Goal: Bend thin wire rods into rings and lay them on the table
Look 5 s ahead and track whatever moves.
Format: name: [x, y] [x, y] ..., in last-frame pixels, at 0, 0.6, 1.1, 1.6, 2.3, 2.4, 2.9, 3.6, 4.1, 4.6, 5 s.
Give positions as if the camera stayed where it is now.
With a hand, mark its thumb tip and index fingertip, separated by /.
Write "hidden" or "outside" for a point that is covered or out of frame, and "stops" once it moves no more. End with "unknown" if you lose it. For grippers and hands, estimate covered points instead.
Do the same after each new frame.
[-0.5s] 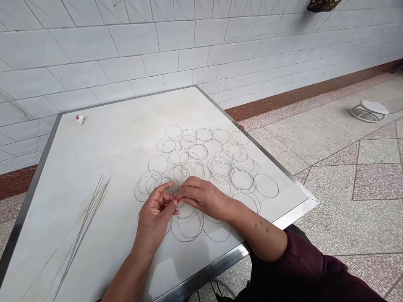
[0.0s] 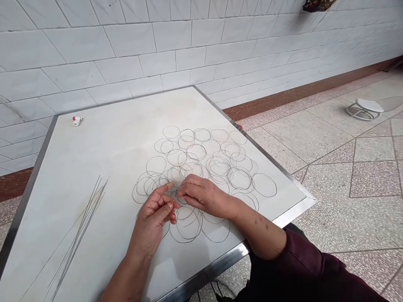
thin wire ring: [181, 213] [182, 214] [182, 213] [183, 214] [183, 215] [183, 215] [182, 209] [182, 205] [135, 178] [132, 166] [134, 165]
left hand: [174, 200]/[173, 185] [178, 201]/[175, 185] [177, 202]/[175, 185] [177, 203]/[178, 186] [179, 202]/[179, 187] [180, 202]/[179, 185] [174, 198]/[177, 185] [174, 197]/[172, 185] [126, 170]/[124, 163] [117, 155]/[116, 154] [115, 173]/[111, 163]
right hand: [183, 197]/[180, 200] [182, 199]/[182, 201] [182, 195]/[183, 199] [182, 200]/[181, 202] [180, 206]/[180, 208] [180, 207]/[179, 205] [182, 200]/[180, 201] [181, 198]/[180, 194] [186, 181]/[183, 185] [185, 185]/[182, 190] [185, 186]/[183, 192]

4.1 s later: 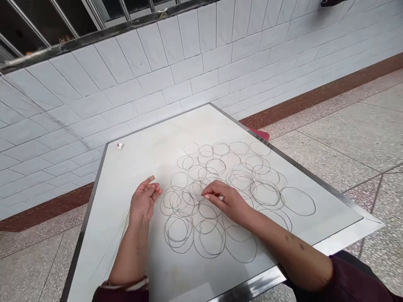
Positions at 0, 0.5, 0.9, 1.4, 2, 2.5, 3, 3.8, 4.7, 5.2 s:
thin wire ring: [163, 191] [161, 181] stops
thin wire rod: hidden hidden hidden hidden hidden hidden hidden [99, 246] [99, 246] [78, 280]
left hand: [156, 185]/[154, 179] [149, 172]/[148, 171] [148, 188]/[145, 179] [151, 189]/[149, 179] [113, 261]/[113, 249] [110, 264]/[114, 248] [111, 264]/[113, 246] [95, 279]/[98, 258] [107, 252]/[101, 244] unknown
right hand: [206, 196]/[204, 199] [205, 199]/[203, 204] [205, 200]/[204, 205] [204, 201]/[204, 207] [200, 212]/[200, 218] outside outside outside outside outside

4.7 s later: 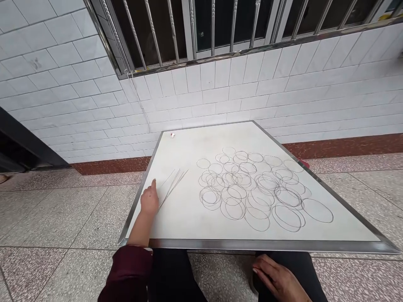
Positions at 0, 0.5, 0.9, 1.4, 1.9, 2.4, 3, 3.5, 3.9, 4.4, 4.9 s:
thin wire rod: [166, 181] [163, 185] [161, 188] [227, 253] [218, 229] [223, 223] [235, 223] [231, 220] [235, 223] [239, 227] [239, 234]
right hand: [255, 269]/[251, 271] [254, 269]/[250, 272] [248, 265]/[248, 275] [227, 216]/[225, 220] [230, 218]/[229, 222] [234, 218]/[232, 222] [234, 222]/[230, 226] [236, 223]/[231, 224] [236, 225]/[231, 226] [238, 228]/[232, 219] [238, 231]/[229, 224]

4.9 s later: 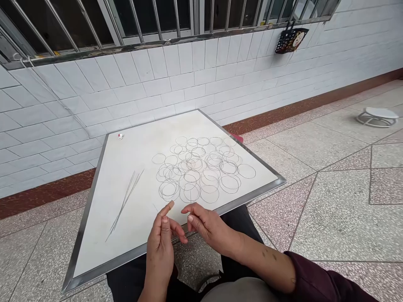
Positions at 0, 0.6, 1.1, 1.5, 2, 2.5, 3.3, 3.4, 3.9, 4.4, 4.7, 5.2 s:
thin wire rod: [178, 225] [181, 224] [183, 221] [184, 221] [186, 221] [193, 225] [200, 226] [201, 226] [203, 229] [201, 228] [200, 228] [196, 231]
left hand: [168, 216]/[172, 203] [177, 218]/[177, 203] [179, 218]/[176, 199] [179, 218]/[179, 206] [178, 217]/[181, 212] [181, 214]/[188, 220] [185, 216]/[187, 224] [187, 217]/[186, 224] [189, 220]/[187, 225] [189, 220]/[191, 221] stops
right hand: [189, 218]/[182, 214] [190, 223]/[183, 217] [190, 227]/[183, 222] [188, 221]/[185, 217] [188, 214]/[177, 205] [188, 210]/[183, 212] [196, 211]/[187, 215] [196, 211]/[187, 215] [194, 213]/[187, 217] [197, 213]/[187, 218] [196, 215]/[186, 220] [194, 217]/[184, 223]

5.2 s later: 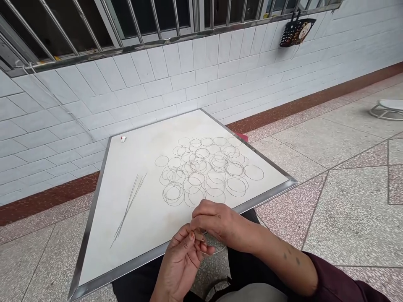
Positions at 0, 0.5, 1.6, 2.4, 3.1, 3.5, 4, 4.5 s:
thin wire rod: [203, 242] [190, 228] [186, 175] [186, 171] [184, 174] stops
left hand: [194, 233]/[197, 232] [186, 217]/[185, 215] [181, 168]/[178, 171] [179, 171]/[178, 174] [178, 169]/[180, 174] [180, 170]/[181, 175] [180, 171]/[181, 176] [181, 173]/[183, 174]
right hand: [200, 226]/[190, 232] [189, 208]/[181, 214] [183, 162]/[183, 165] [185, 155]/[186, 163] [187, 166]/[183, 167] [184, 168]/[180, 168] stops

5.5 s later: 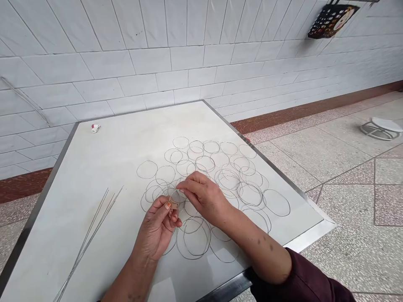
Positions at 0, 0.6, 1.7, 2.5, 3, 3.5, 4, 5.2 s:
thin wire rod: [179, 207] [178, 204] [172, 201] [170, 201] [167, 201] [168, 202] stops
left hand: [172, 204]/[167, 212] [171, 201]/[167, 208] [160, 196]/[157, 201] stops
right hand: [186, 190]/[175, 189] [183, 187]/[176, 187] [184, 183]/[179, 188] [183, 187]/[183, 193] [179, 199]/[176, 199] [178, 204]/[178, 199] [179, 201]/[179, 200] [176, 211]/[175, 201]

